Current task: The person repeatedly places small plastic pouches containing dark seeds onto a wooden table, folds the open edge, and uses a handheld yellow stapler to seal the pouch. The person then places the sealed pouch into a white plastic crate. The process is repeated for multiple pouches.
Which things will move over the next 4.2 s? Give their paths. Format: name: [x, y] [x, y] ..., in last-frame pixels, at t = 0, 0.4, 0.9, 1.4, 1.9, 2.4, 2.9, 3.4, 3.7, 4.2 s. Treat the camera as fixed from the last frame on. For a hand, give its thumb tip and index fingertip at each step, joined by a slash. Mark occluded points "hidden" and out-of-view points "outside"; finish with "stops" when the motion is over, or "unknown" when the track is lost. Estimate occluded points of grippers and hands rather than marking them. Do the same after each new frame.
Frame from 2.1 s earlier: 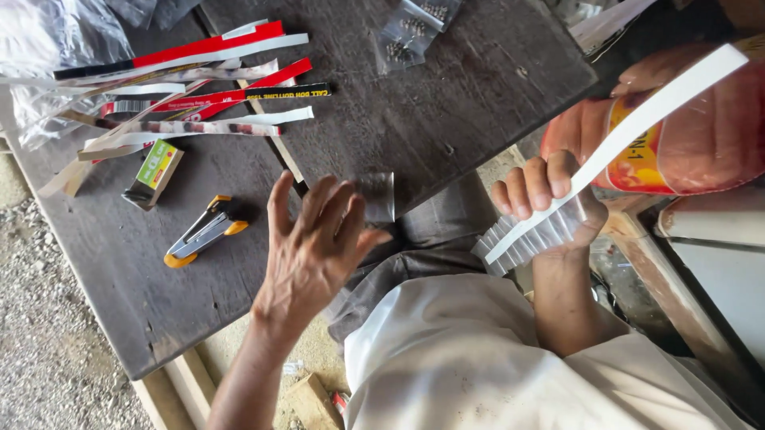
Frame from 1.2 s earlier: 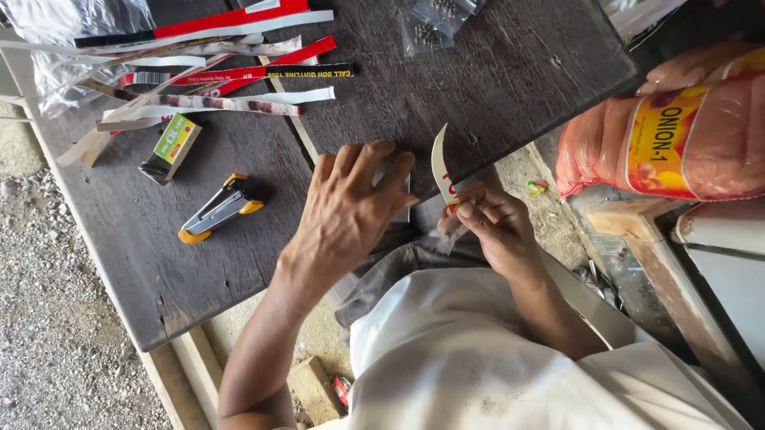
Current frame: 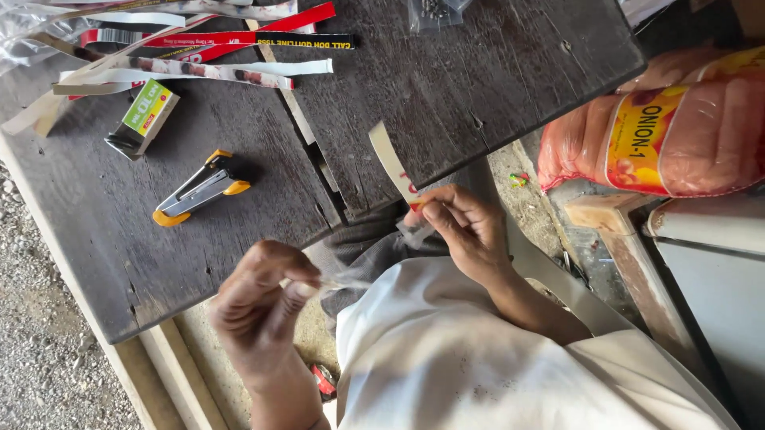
yellow and metal stapler: [201, 189] [201, 189] [201, 189] [201, 189] [334, 239] [372, 241] [383, 244] [386, 240] [388, 243] [343, 244]
paper strip with stapled pouches: [411, 201] [395, 223] [394, 230] [400, 223] [408, 215] [407, 214] [403, 220] [388, 232] [392, 230] [395, 223]
small clear seed pouch: [335, 277] [398, 243] [397, 243] [407, 244] [406, 233] [405, 229] hidden hidden hidden [401, 244]
left hand: [317, 269]/[322, 271] [389, 241]/[375, 225] [395, 238]/[384, 241] [239, 205]/[170, 159] [333, 261]/[318, 213] [377, 265]/[357, 219] [387, 265]/[373, 221] [390, 250]/[377, 225] [392, 252]/[380, 234] [348, 268]/[337, 231]
right hand: [422, 215]/[416, 209] [426, 225]/[413, 233] [408, 233]/[397, 236] [422, 230]/[409, 237] [431, 223]/[414, 222] [430, 229]/[420, 224] [424, 234]/[416, 226] [421, 231]/[410, 217] [399, 260]/[394, 226] [401, 257]/[397, 221]

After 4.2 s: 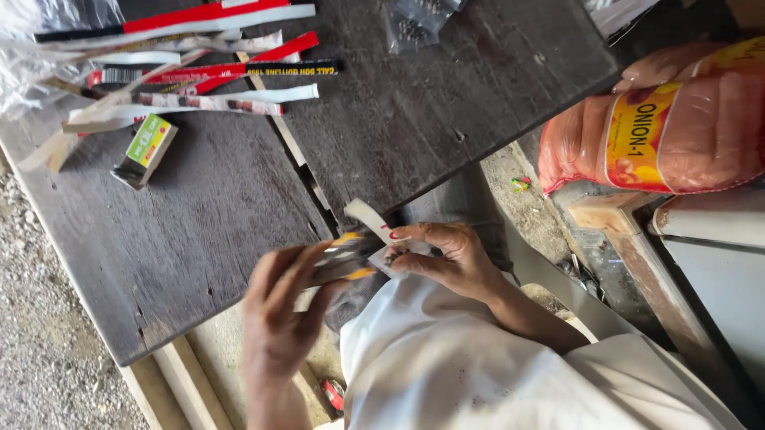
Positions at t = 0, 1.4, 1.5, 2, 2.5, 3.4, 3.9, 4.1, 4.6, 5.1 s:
yellow and metal stapler: [335, 260] [207, 213] stops
paper strip with stapled pouches: [387, 236] [428, 215] [430, 216] [425, 237] [413, 251] [398, 269] [406, 265] [398, 280] [399, 292] [413, 226]
small clear seed pouch: hidden outside outside [386, 209] [375, 336] [336, 276] [366, 256] [371, 253] [382, 269] [385, 270]
left hand: [340, 284]/[328, 248] outside outside [359, 209]/[362, 182] [367, 349]/[384, 321] [331, 272]/[327, 258] [368, 286]/[349, 259] [368, 277]/[360, 260] [378, 283]/[374, 272] [371, 319]/[373, 319]
right hand: [395, 269]/[389, 235] [436, 229]/[431, 226] [437, 229]/[432, 228] [442, 253]/[422, 256] [424, 264]/[413, 253] [404, 282]/[399, 274] [406, 277]/[409, 273] [403, 281]/[400, 275] [401, 288]/[396, 280] [423, 241]/[416, 235]

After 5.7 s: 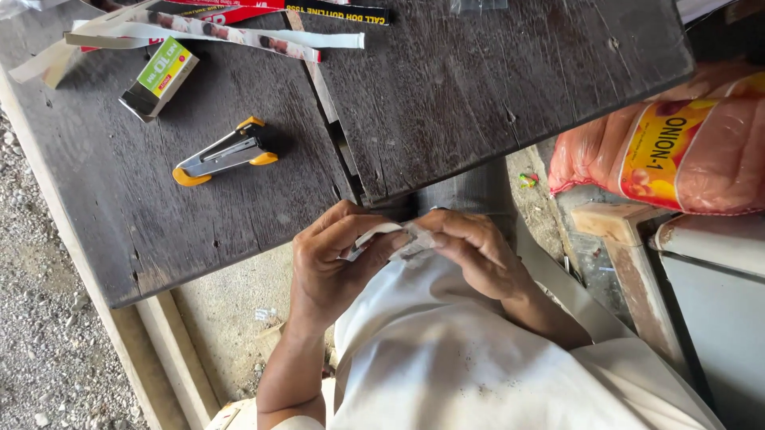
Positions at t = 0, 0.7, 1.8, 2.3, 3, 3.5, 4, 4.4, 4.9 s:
yellow and metal stapler: [224, 153] [224, 153] [224, 153] [224, 153] [354, 222] [404, 224] [407, 224] [404, 229] [367, 209]
paper strip with stapled pouches: [404, 233] [410, 219] [411, 217] [421, 217] [446, 199] [429, 212] [421, 225] [416, 226] [419, 206]
small clear seed pouch: [412, 242] [411, 236] [414, 237] [414, 237] [434, 210] hidden hidden hidden hidden
left hand: [407, 234]/[397, 226] [410, 236]/[398, 222] [402, 228]/[402, 224] [287, 191]/[262, 173] [363, 242]/[345, 190] [411, 252]/[394, 198] [408, 243]/[399, 208] [409, 242]/[401, 212] [373, 236]/[364, 199]
right hand: [427, 237]/[408, 243] [430, 220]/[417, 220] [433, 222]/[425, 222] [439, 220]/[432, 219] [464, 204]/[458, 195] [456, 219]/[447, 210] [439, 223]/[431, 210] [412, 258]/[414, 211] [417, 234]/[419, 208]

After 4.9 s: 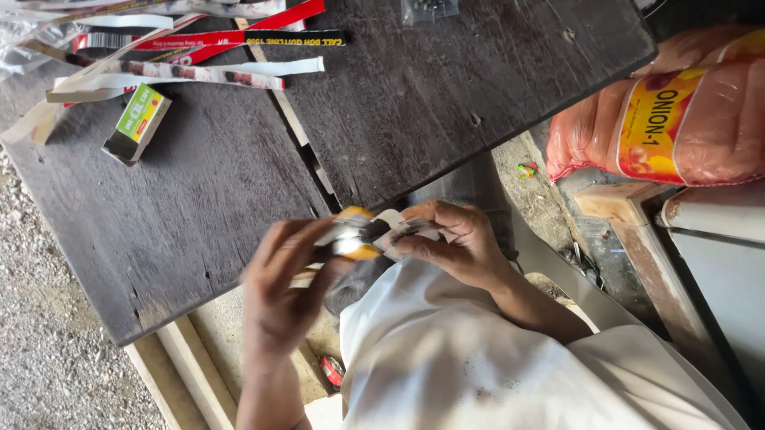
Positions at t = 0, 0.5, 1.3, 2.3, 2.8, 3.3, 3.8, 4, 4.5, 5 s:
yellow and metal stapler: [341, 238] [217, 186] [217, 186] [217, 186] [217, 186] [217, 186] [217, 186] [217, 186] [217, 186] [227, 177]
paper strip with stapled pouches: [399, 225] [463, 215] [482, 198] [463, 194] [447, 201] [431, 214] [428, 226] [430, 226] [423, 222] [431, 220]
small clear seed pouch: [428, 11] [428, 11] [389, 72] [383, 355] [443, 252] [438, 233] [442, 235] [449, 234] [423, 239] [430, 237]
left hand: [350, 263]/[339, 227] [276, 156]/[241, 99] [388, 132]/[381, 101] [375, 295]/[376, 297] [429, 246]/[426, 242] [432, 215]/[405, 224] [437, 222]/[424, 225] [433, 225]/[423, 231] [408, 242]/[399, 215] [249, 196]/[210, 154]
right hand: [400, 252]/[400, 226] [466, 221]/[456, 214] [484, 199]/[483, 193] [477, 191]/[469, 193] [470, 195]/[448, 197] [451, 210]/[448, 226] [436, 222]/[434, 217] [435, 231]/[437, 222] [440, 219]/[435, 215] [454, 218]/[450, 213]

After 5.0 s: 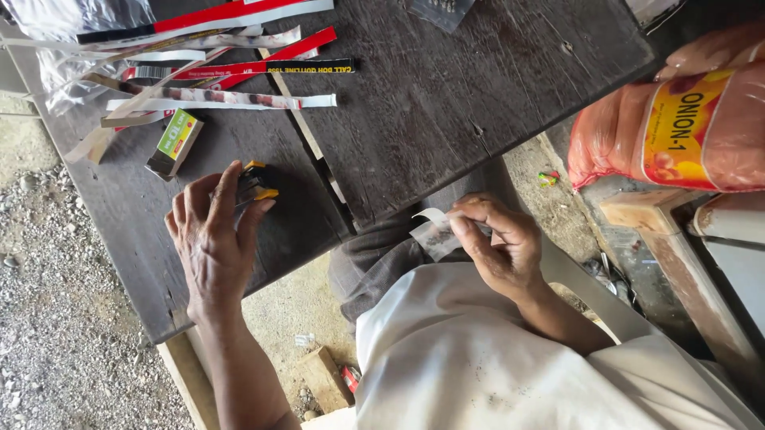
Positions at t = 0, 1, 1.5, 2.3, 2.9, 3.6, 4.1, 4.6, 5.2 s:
yellow and metal stapler: [249, 186] [383, 231] [387, 235] [406, 231] [410, 234] [280, 190] [251, 174] stops
paper strip with stapled pouches: [436, 223] [430, 221] [428, 223] [422, 225] [434, 230] [448, 228] [466, 212] [475, 207] [466, 198]
small clear seed pouch: [441, 11] [441, 11] [441, 11] [441, 11] [441, 11] [441, 11] outside [421, 103] [409, 234]
left hand: [268, 204]/[234, 166] [392, 255]/[379, 200] [397, 260]/[384, 205] [415, 251]/[403, 211] [422, 245]/[409, 217] [295, 214]/[281, 166] [448, 77]/[443, 14] [415, 91]/[414, 70] [385, 220]/[379, 207]
right hand: [458, 222]/[454, 217] [452, 220]/[447, 214] [452, 219]/[447, 212] [435, 226]/[432, 220] [431, 252]/[429, 210] [454, 229]/[449, 222] [470, 213]/[471, 206] [471, 207]/[469, 201] [482, 193]/[467, 188]

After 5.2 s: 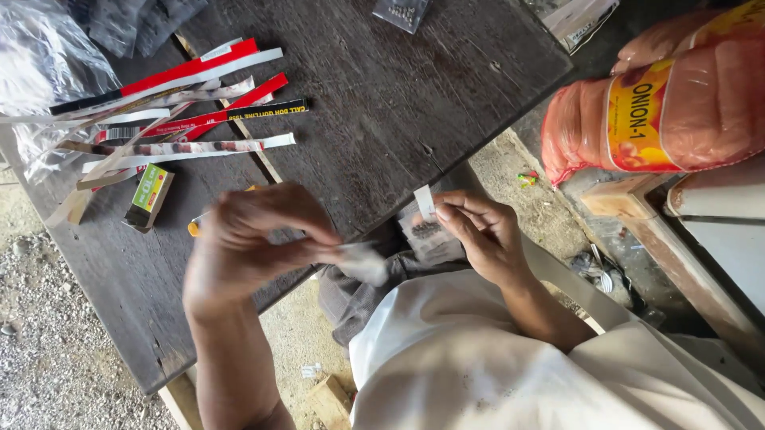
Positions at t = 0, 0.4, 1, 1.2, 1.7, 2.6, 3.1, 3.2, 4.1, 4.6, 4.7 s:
yellow and metal stapler: [198, 225] [198, 225] [198, 225] [198, 225] [198, 225] [198, 225] [286, 237] [335, 247] [381, 246] stops
paper strip with stapled pouches: [428, 217] [407, 241] [404, 248] [418, 232] [422, 222] [409, 241] [412, 230] [413, 228] [396, 235] stops
small clear seed pouch: [362, 263] [405, 256] [401, 272] [412, 270] [419, 263] [407, 259] [410, 242] [411, 240] hidden hidden hidden
left hand: [342, 251]/[334, 241] [401, 252]/[366, 231] [394, 249]/[392, 240] [396, 252]/[391, 243] [396, 263]/[390, 248] [275, 225]/[240, 188] [295, 249]/[276, 213] [342, 269]/[325, 224] [386, 267]/[370, 230] [384, 260]/[372, 234] [386, 259]/[373, 234]
right hand: [441, 211]/[428, 207] [426, 234]/[412, 229] [420, 253]/[419, 241] [434, 237]/[436, 227] [439, 216]/[442, 208] [426, 239]/[416, 236] [433, 227]/[421, 218] [432, 226]/[422, 218] [412, 238]/[404, 230] stops

